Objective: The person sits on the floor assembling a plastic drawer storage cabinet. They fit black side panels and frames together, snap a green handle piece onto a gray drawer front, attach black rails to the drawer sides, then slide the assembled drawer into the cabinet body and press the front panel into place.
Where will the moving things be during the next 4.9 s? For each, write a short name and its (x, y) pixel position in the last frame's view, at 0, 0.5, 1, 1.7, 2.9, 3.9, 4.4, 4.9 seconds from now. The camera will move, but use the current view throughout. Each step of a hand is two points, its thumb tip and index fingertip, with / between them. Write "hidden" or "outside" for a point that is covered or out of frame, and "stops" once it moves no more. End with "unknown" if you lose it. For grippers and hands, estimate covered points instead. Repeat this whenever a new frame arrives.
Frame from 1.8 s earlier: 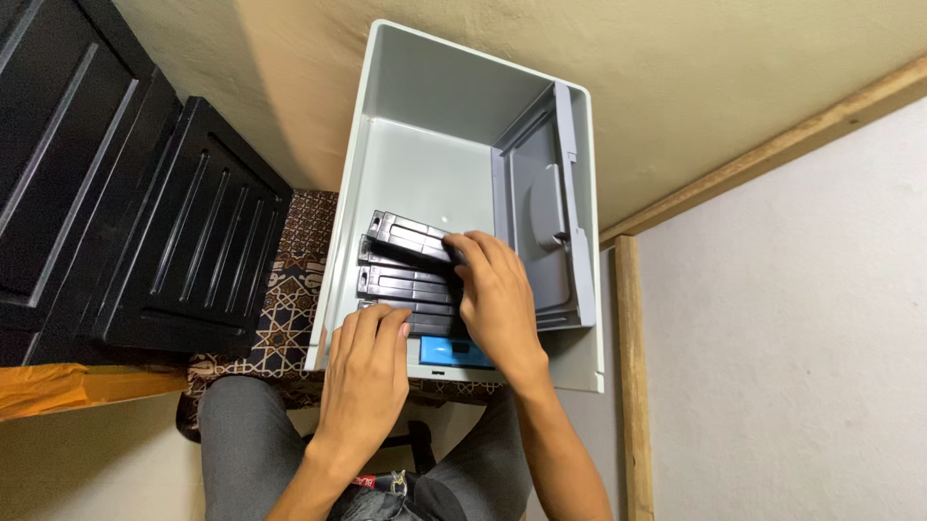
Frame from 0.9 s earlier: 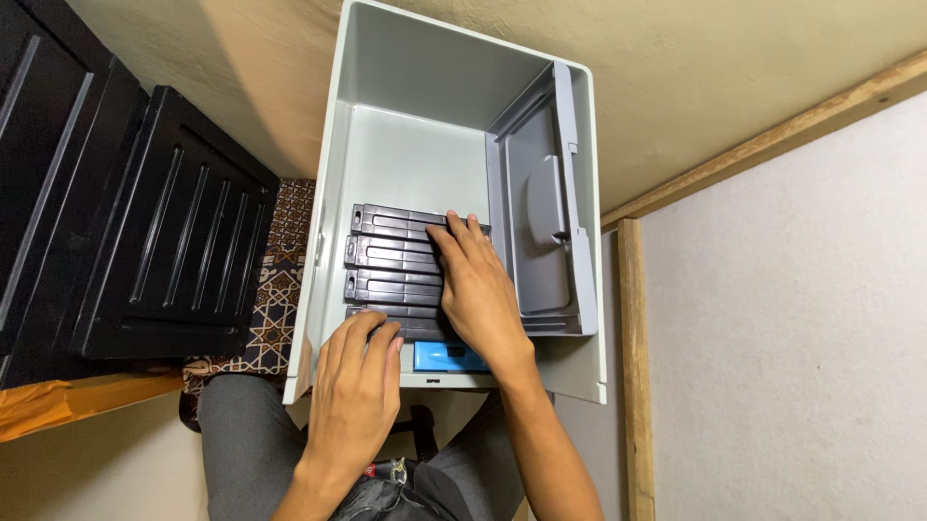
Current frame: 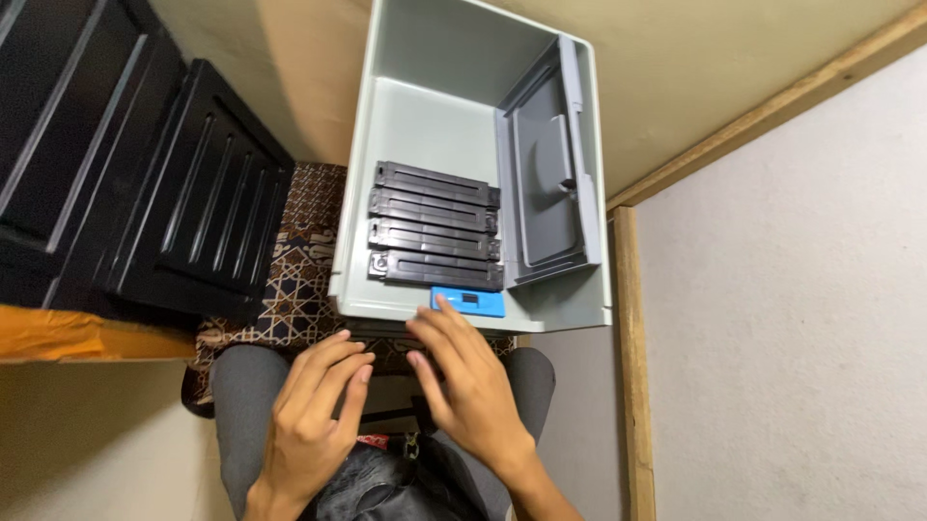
black ribbed panel: (211, 203) (211, 203) (211, 203) (223, 201) (155, 434) (373, 370) (378, 365) (383, 458)
left hand: (364, 368)/(365, 353) (223, 381)/(217, 365) (157, 328)/(113, 316) (156, 305)/(147, 305) outside (94, 440)/(122, 413) (6, 500)/(151, 482) (183, 459)/(239, 409)
right hand: (414, 359)/(414, 325) (277, 419)/(268, 393) (205, 363)/(195, 324) (214, 353)/(210, 322) (294, 383)/(315, 332) (553, 421)/(554, 386) (629, 443)/(584, 399) (588, 507)/outside

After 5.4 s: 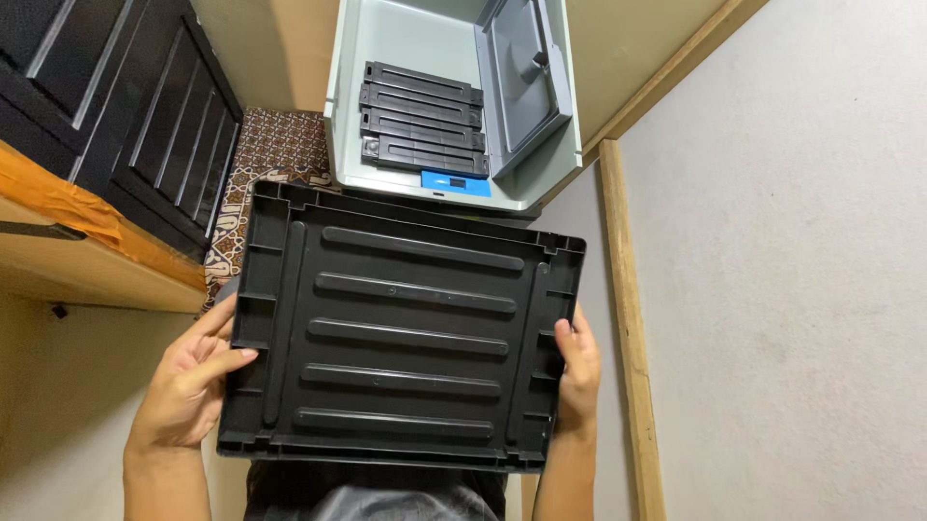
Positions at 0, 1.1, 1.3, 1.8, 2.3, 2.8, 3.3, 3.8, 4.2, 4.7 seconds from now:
black ribbed panel: (406, 333) (615, 233) (635, 194) (586, 91) (576, 64) (573, 77) (568, 82) (285, 151) stops
light gray drawer bin with loose parts: (442, 75) (442, 75) (442, 75) (442, 75) (442, 75) (442, 75) (442, 75) (462, 69) (420, 57) (325, 59)
left hand: (250, 355)/(253, 291) (462, 275)/(457, 207) (470, 245)/(470, 188) (478, 194)/(480, 152) (484, 177)/(484, 145) (472, 169)/(475, 141) (391, 111)/(376, 77) (362, 118)/(356, 90) (307, 113)/(300, 90) (181, 116)/(183, 114)
right hand: (558, 321)/(545, 292) (759, 359)/(776, 340) (766, 333)/(792, 312) (657, 170)/(717, 151) (617, 126)/(664, 112) (591, 152)/(628, 141) (625, 212)/(625, 172) (581, 191)/(566, 188) (556, 187)/(540, 178) (482, 190)/(473, 182)

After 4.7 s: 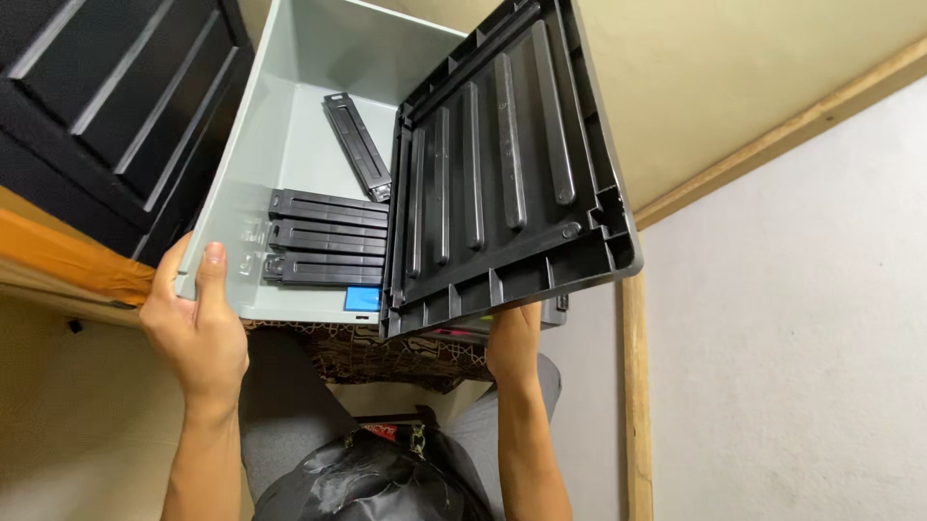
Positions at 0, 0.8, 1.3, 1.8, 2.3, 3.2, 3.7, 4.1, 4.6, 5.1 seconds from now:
black ribbed panel: (492, 174) (492, 174) (492, 174) (492, 174) (492, 174) (492, 174) (492, 174) (492, 174) (492, 174) (284, 224)
light gray drawer bin with loose parts: (362, 159) (226, 171) (249, 188) (265, 213) (273, 206) (284, 223) (300, 224) (296, 221) (303, 216) (303, 216)
left hand: (214, 244)/(215, 233) (63, 239)/(68, 228) (119, 231)/(120, 220) (142, 266)/(145, 260) (158, 283)/(151, 276) (175, 282)/(177, 277) (198, 267)/(198, 261) (236, 279)/(184, 263) (290, 323)/(277, 295) (289, 324)/(278, 314)
right hand: (504, 289)/(496, 278) (415, 308)/(407, 298) (392, 315)/(381, 317) (337, 342)/(335, 352) (347, 345)/(339, 340) (358, 342)/(353, 344) (335, 312)/(332, 309) (331, 316)/(330, 311) (330, 332)/(342, 319) (317, 329)/(322, 302)

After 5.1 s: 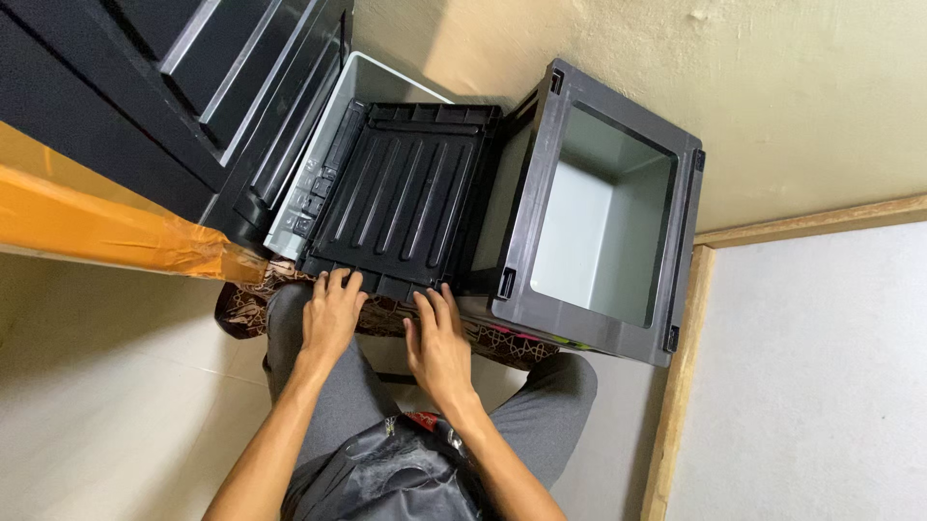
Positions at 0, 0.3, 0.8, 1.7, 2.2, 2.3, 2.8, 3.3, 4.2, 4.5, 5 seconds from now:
black ribbed panel: (401, 200) (406, 192) (375, 161) (370, 181) (388, 175) stops
black rectangular open frame: (601, 214) (601, 214) (601, 214) (601, 214) (601, 214) (601, 214) (601, 214) (605, 216) (628, 215) (646, 222) (630, 227)
left hand: (364, 294)/(355, 280) (355, 289)/(348, 279) (328, 273)/(329, 268) (328, 273)/(327, 285) (389, 282)/(383, 294) (434, 286)/(423, 285) (545, 333)/(507, 256) (519, 330)/(496, 255) (528, 326)/(498, 253) (593, 363)/(597, 311) (621, 369)/(621, 316)
right hand: (409, 321)/(420, 294) (404, 314)/(416, 280) (351, 291)/(370, 242) (387, 304)/(399, 267) (480, 343)/(483, 316) (515, 344)/(521, 326) (548, 338)/(590, 293) (545, 335)/(582, 299) (573, 342)/(614, 306) (639, 367)/(720, 342) (637, 372)/(671, 344)

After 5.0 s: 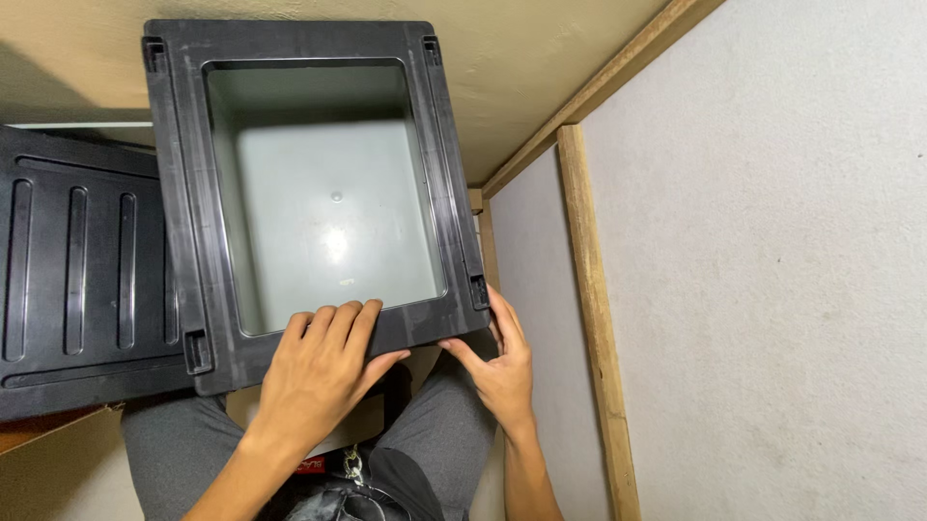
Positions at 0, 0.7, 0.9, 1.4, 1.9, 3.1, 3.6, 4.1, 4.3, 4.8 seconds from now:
black rectangular open frame: (322, 195) (323, 197) (320, 202) (317, 205) (313, 207) (305, 218) (310, 263) (314, 254) (321, 174) (358, 163)
left hand: (402, 358)/(369, 302) (401, 362)/(364, 302) (397, 366)/(362, 304) (203, 284)/(153, 237) (195, 284)/(171, 236) (171, 322)/(136, 262) (160, 383)/(120, 317) (141, 392)/(100, 324) (113, 367)/(35, 293) (114, 328)/(88, 252)
right hand: (442, 340)/(477, 283) (478, 334)/(494, 276) (492, 302)/(492, 266) (461, 275)/(475, 233) (444, 246)/(457, 202) (449, 285)/(470, 227) (459, 338)/(481, 275) (461, 349)/(494, 284) (488, 322)/(543, 258) (492, 269)/(533, 229)

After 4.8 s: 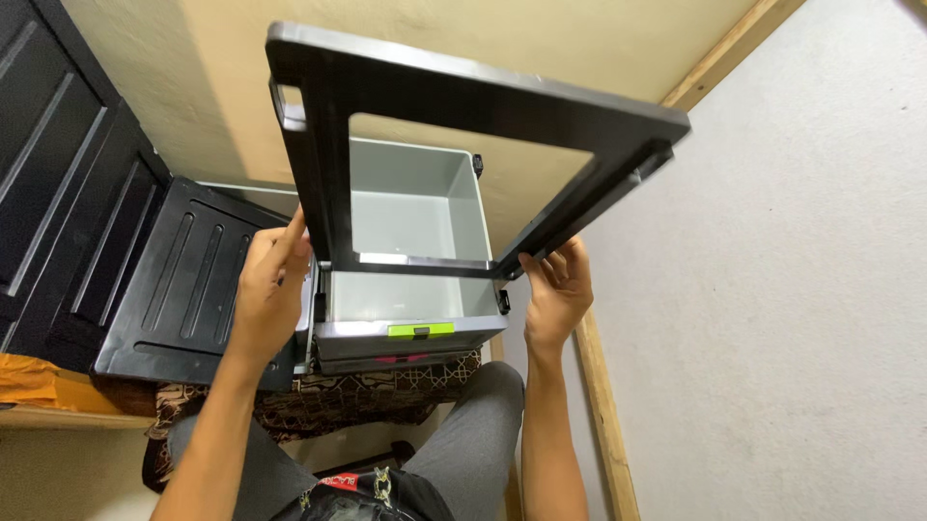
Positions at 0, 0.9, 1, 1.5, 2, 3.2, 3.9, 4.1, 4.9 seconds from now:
black rectangular open frame: (449, 188) (385, 264) (376, 253) (385, 261) (382, 256) (132, 240) (166, 252) (188, 252) (181, 258)
left hand: (312, 246)/(312, 202) (277, 275)/(265, 218) (270, 277)/(251, 222) (282, 300)/(258, 243) (277, 299)/(253, 241) (17, 408)/outside (117, 343)/(61, 303) (156, 328)/(114, 293) (207, 358)/(153, 348)
right hand: (525, 256)/(552, 229) (490, 271)/(507, 258) (498, 273)/(503, 254) (478, 303)/(495, 271) (477, 302)/(493, 270) (257, 346)/(256, 293) (229, 375)/(237, 333) (238, 369)/(249, 333) (257, 359)/(261, 329)

